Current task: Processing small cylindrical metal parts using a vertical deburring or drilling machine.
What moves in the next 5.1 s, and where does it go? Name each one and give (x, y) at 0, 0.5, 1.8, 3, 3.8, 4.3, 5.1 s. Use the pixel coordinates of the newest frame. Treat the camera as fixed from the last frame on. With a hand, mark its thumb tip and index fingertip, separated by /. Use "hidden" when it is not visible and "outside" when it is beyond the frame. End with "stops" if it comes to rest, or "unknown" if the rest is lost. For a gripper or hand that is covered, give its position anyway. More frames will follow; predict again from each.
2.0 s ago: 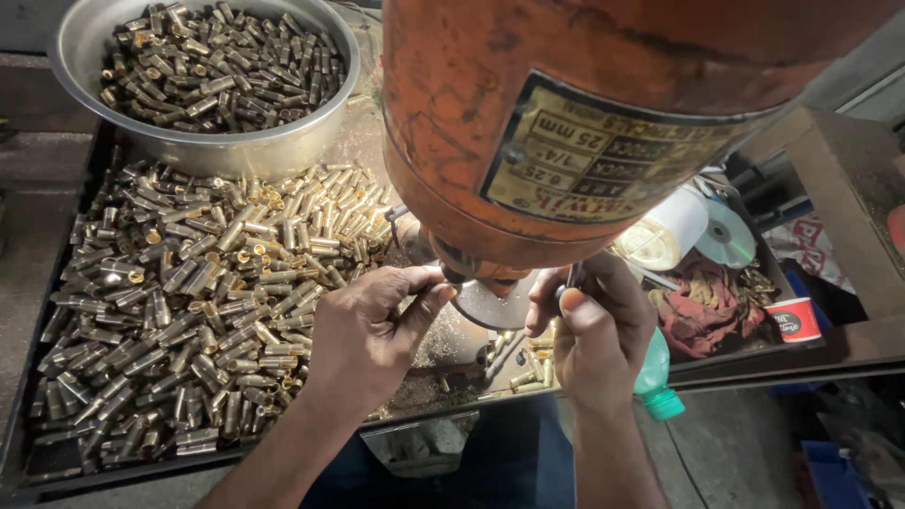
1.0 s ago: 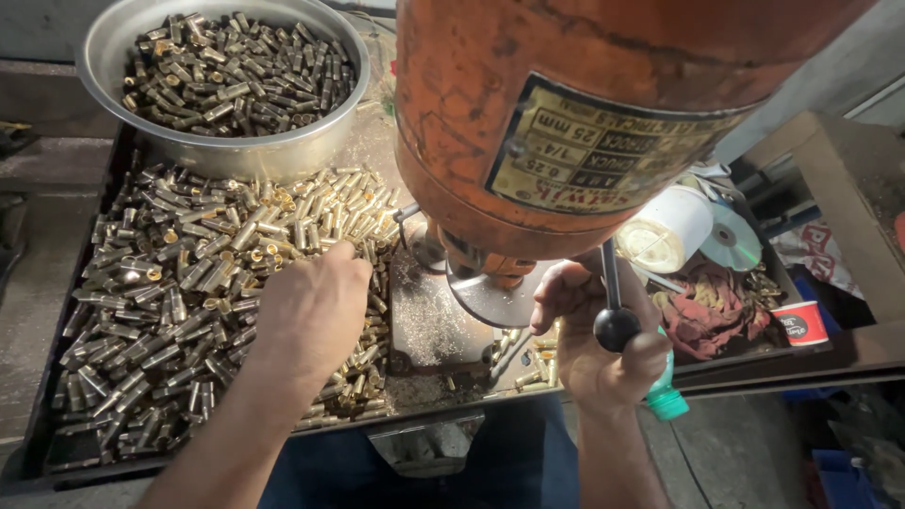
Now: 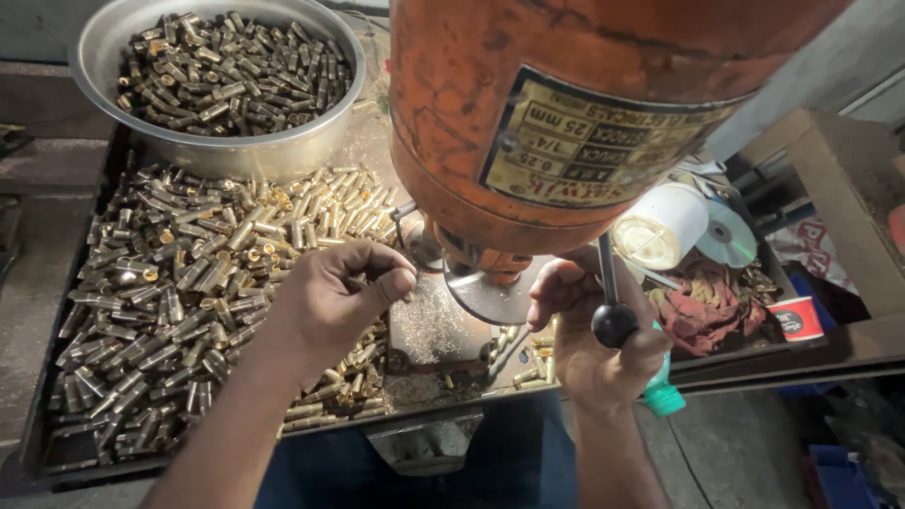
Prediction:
feed lever with black ball knob: (614, 320) (612, 320) (587, 312) (612, 321) (615, 324) (577, 306) (620, 327)
left hand: (410, 280)/(411, 281) (447, 292)/(438, 275) (449, 296)/(440, 276) (372, 284)/(355, 282) (451, 296)/(443, 277) (448, 298)/(445, 277) (387, 268)/(391, 265)
right hand: (676, 346)/(570, 248) (667, 340)/(572, 246) (604, 308)/(568, 266) (676, 346)/(570, 253) (669, 343)/(571, 254) (594, 310)/(577, 259) (689, 362)/(584, 254)

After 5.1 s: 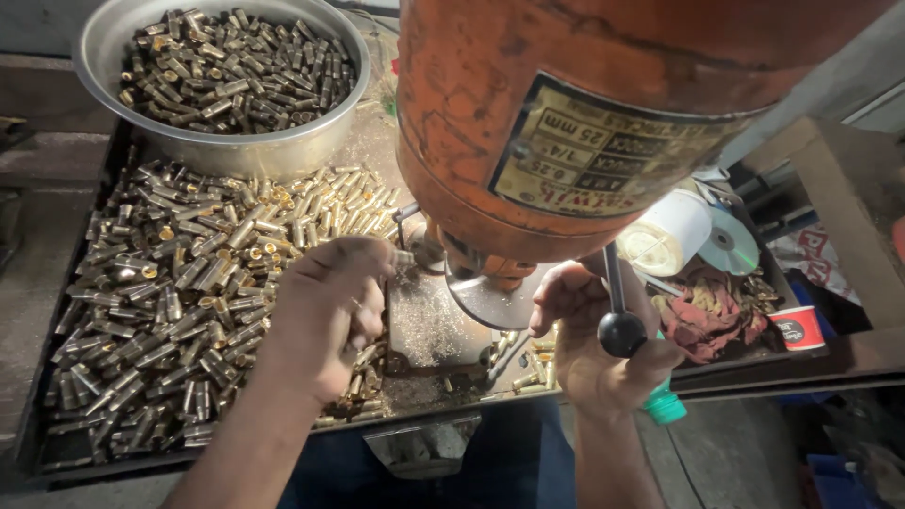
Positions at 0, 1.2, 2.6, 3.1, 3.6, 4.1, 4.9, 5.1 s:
feed lever with black ball knob: (621, 328) (621, 327) (576, 309) (615, 329) stops
left hand: (389, 266)/(393, 263) (423, 305)/(413, 286) (449, 298)/(442, 278) (445, 295)/(441, 272) (276, 57)/(273, 51) (340, 220)/(347, 238) (447, 293)/(440, 272) (450, 297)/(442, 272)
right hand: (689, 364)/(586, 256) (689, 358)/(577, 256) (595, 311)/(571, 267) (661, 347)/(576, 256) (685, 359)/(578, 252) (693, 362)/(580, 251) (692, 378)/(568, 252) (672, 359)/(572, 251)

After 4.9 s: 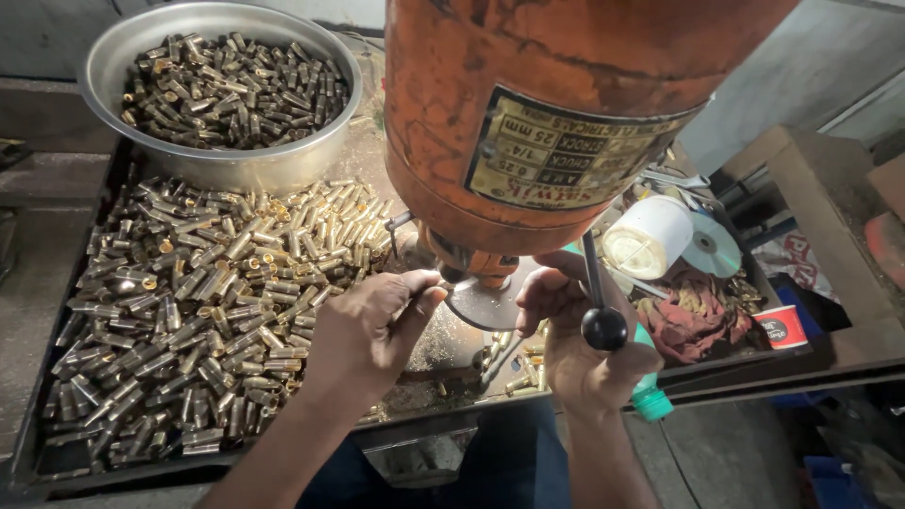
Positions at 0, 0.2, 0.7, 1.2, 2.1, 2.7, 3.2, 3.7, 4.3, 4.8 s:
feed lever with black ball knob: (602, 322) (602, 325) (563, 308) (557, 300) (596, 333) (606, 339) (602, 329) (571, 314) (565, 298) (572, 313)
left hand: (438, 297)/(432, 277) (442, 301)/(433, 277) (441, 302)/(431, 278) (437, 299)/(428, 277) (268, 247)/(269, 246) (307, 261)/(309, 268) (420, 304)/(425, 281) (431, 303)/(428, 283) stops
right hand: (665, 368)/(552, 256) (647, 351)/(556, 255) (579, 311)/(562, 262) (572, 307)/(554, 275) (676, 332)/(545, 283) (676, 343)/(537, 301) (669, 331)/(548, 277) (588, 317)/(561, 251) (564, 301)/(560, 244) (587, 309)/(551, 265)

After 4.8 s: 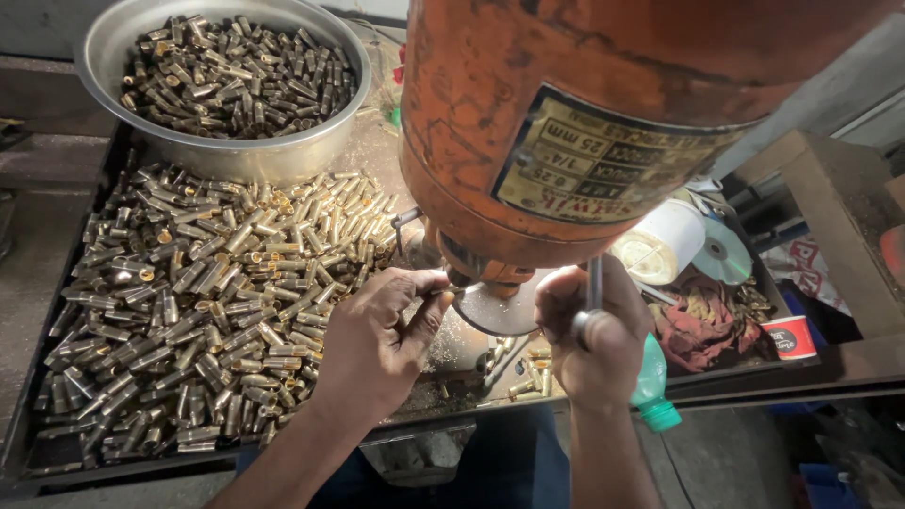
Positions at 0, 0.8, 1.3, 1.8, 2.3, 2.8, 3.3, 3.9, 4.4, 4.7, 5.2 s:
feed lever with black ball knob: (588, 317) (619, 332) (619, 337) (621, 337) (613, 335) (574, 315) (612, 335) stops
small brass cylinder: hidden hidden hidden (432, 295) (451, 291) (452, 295) (439, 288) hidden hidden hidden hidden
left hand: (444, 301)/(441, 282) (341, 309)/(337, 294) (326, 309)/(317, 312) (428, 308)/(423, 296) (448, 300)/(441, 279) (449, 302)/(439, 282) (436, 296)/(433, 278) (320, 328)/(315, 307) (346, 313)/(331, 307) (393, 309)/(381, 290) (432, 295)/(429, 277)
right hand: (606, 313)/(567, 266) (680, 368)/(579, 256) (684, 372)/(583, 253) (685, 381)/(580, 250) (656, 359)/(583, 250) (586, 317)/(581, 248) (661, 359)/(581, 250) (673, 371)/(575, 245) (675, 368)/(573, 250) (678, 371)/(575, 251) (686, 379)/(573, 249)

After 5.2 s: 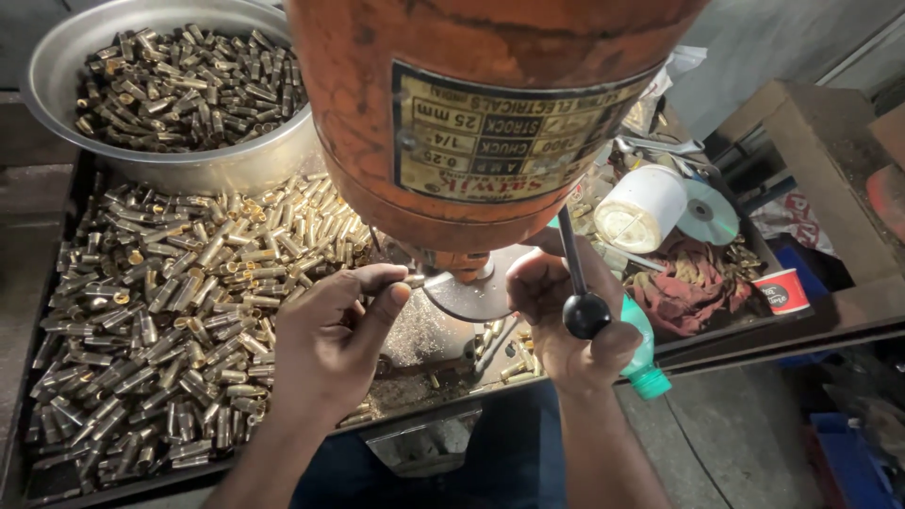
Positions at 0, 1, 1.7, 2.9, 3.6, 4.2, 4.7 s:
feed lever with black ball knob: (584, 310) (543, 292) (580, 310) (585, 313) (545, 290) (579, 311) (584, 311)
left hand: (402, 292)/(399, 274) (417, 295)/(404, 273) (400, 290)/(393, 273) (414, 300)/(411, 286) (418, 294)/(409, 274) (410, 296)/(409, 275) (341, 300)/(345, 288)
right hand: (647, 346)/(538, 230) (553, 294)/(537, 231) (626, 323)/(542, 223) (637, 331)/(543, 228) (557, 294)/(550, 235) (624, 323)/(542, 232) (637, 333)/(547, 224)

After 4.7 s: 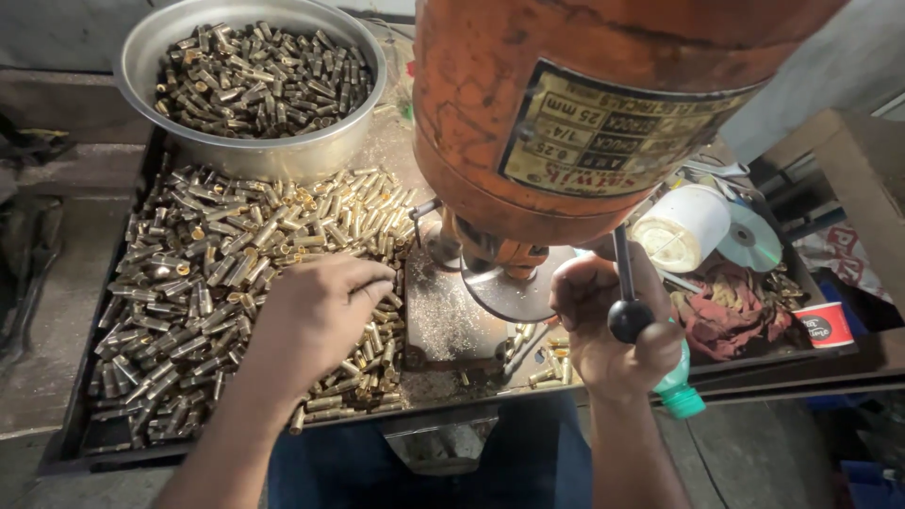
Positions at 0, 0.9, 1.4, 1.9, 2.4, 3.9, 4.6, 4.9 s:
feed lever with black ball knob: (629, 315) (629, 318) (632, 315) (591, 299) (590, 294) (632, 314) (628, 314) (624, 310)
left hand: (387, 286)/(391, 275) (408, 279)/(402, 277) (460, 289)/(457, 269) (464, 290)/(457, 271) (463, 290)/(458, 272) (435, 267)/(441, 274) (455, 291)/(455, 270) (431, 295)/(436, 279)
right hand: (687, 338)/(594, 230) (688, 340)/(591, 235) (694, 352)/(591, 236) (606, 306)/(593, 244) (603, 298)/(582, 261) (688, 343)/(592, 239) (685, 340)/(589, 239) (682, 338)/(587, 239)

